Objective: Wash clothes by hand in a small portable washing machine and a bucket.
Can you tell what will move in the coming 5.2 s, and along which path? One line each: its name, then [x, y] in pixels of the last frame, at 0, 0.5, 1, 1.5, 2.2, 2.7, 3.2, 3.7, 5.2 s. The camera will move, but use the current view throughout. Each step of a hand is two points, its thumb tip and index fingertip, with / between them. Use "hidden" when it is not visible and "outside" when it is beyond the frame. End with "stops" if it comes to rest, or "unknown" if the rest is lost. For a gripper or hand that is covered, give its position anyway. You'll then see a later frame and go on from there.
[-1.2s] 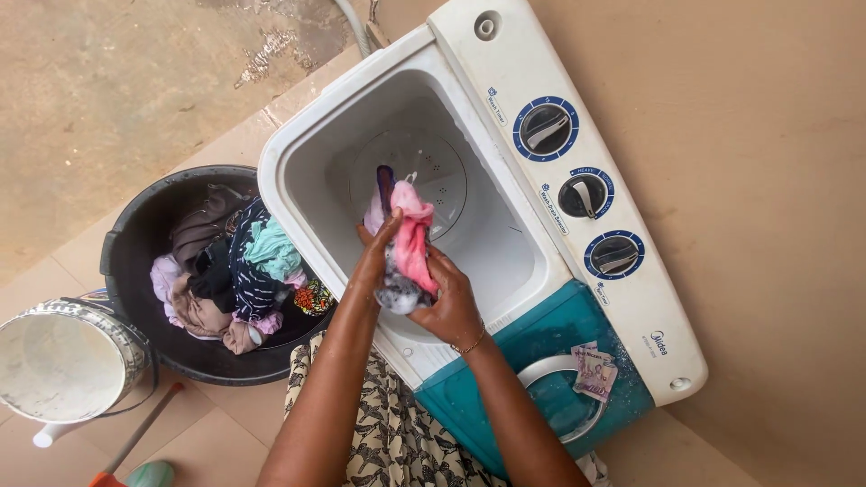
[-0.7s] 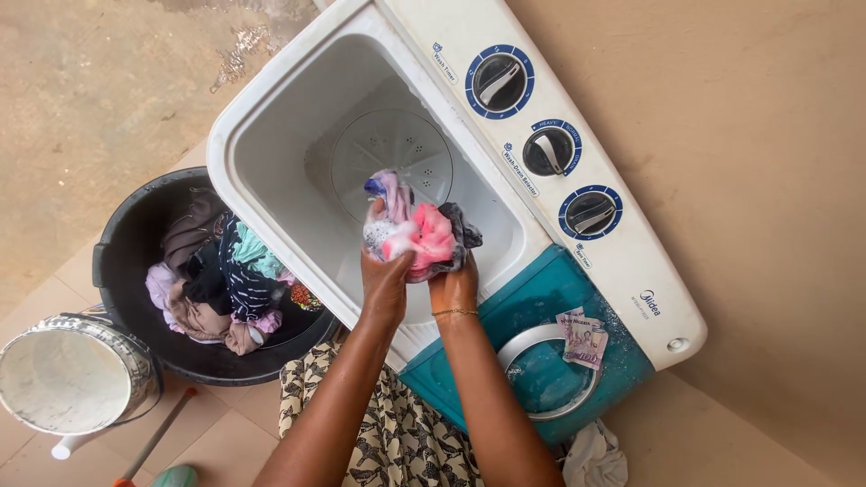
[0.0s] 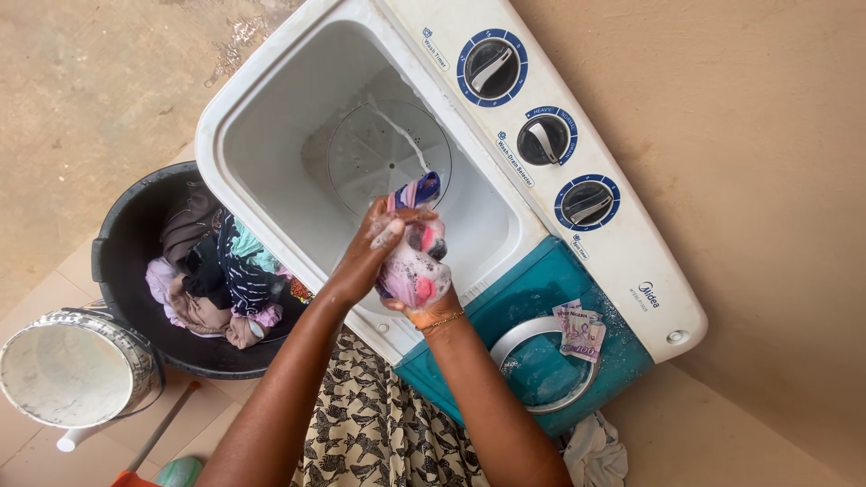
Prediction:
bundle of wet pink, purple and dark clothes: [415, 250] [357, 246] [344, 258] [334, 286] [334, 233] [335, 216] [325, 235] [347, 241] [335, 257]
left hand: [400, 226]/[425, 221] [311, 280]/[377, 168] [317, 328]/[291, 306] [319, 275]/[339, 230] [348, 217]/[341, 218] [357, 199]/[340, 209] [326, 222]/[317, 197] [369, 210]/[348, 220] [331, 263]/[318, 248]
right hand: [422, 240]/[392, 235] [375, 229]/[291, 210] [401, 222]/[321, 194] [358, 265]/[301, 273] [316, 261]/[313, 244] [314, 253]/[337, 224] [317, 250]/[333, 216] [318, 251]/[328, 233] [329, 262]/[334, 231]

